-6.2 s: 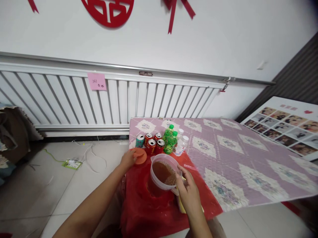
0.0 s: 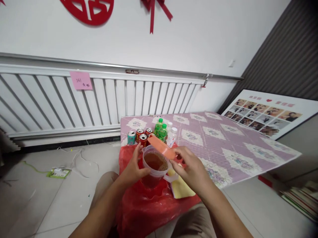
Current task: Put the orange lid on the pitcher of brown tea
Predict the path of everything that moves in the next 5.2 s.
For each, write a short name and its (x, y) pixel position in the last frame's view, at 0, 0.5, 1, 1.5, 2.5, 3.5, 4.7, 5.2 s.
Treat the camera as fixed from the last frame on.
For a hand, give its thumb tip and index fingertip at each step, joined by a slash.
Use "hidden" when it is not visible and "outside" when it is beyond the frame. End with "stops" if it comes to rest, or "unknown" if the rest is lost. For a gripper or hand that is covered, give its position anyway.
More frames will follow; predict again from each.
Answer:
orange round lid: (161, 147) (156, 155) stops
left hand: (152, 168)/(140, 143) (155, 175)/(141, 147) (153, 174)/(141, 148) (153, 174)/(141, 148) (154, 174)/(143, 148) (159, 175)/(145, 149) stops
right hand: (172, 159)/(169, 153) (164, 165)/(160, 163) (165, 166)/(160, 163) (161, 159)/(157, 153) (157, 157)/(155, 152) (155, 156)/(154, 156) (155, 157)/(158, 150) (159, 153)/(155, 150)

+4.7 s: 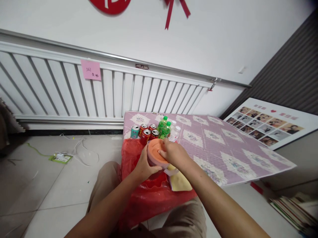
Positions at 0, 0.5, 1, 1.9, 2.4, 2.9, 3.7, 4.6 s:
left hand: (160, 168)/(151, 144) (160, 167)/(151, 144) (159, 167)/(151, 145) (161, 169)/(150, 143) (161, 169)/(149, 144) (162, 168)/(149, 144) (161, 169)/(149, 144) (152, 148)/(149, 141)
right hand: (160, 151)/(162, 145) (164, 147)/(160, 144) (164, 151)/(155, 149) (161, 153)/(162, 148) (158, 149)/(162, 149) (158, 146)/(163, 150) (158, 147)/(161, 150) (174, 158)/(173, 153)

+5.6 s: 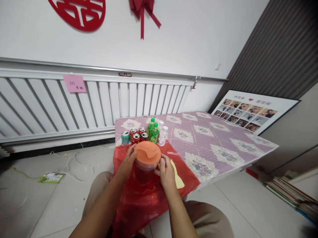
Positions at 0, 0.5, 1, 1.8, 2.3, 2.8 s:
orange round lid: (148, 153) (147, 153) (148, 155) (157, 134) (161, 133) (158, 135)
clear plastic pitcher of brown tea: (146, 167) (147, 168) (149, 163) (158, 142) (161, 141) (158, 143)
right hand: (162, 158)/(158, 155) (162, 159)/(158, 155) (167, 161)/(162, 170) (175, 136)/(171, 145) (173, 132)/(171, 139) (173, 135)/(170, 136)

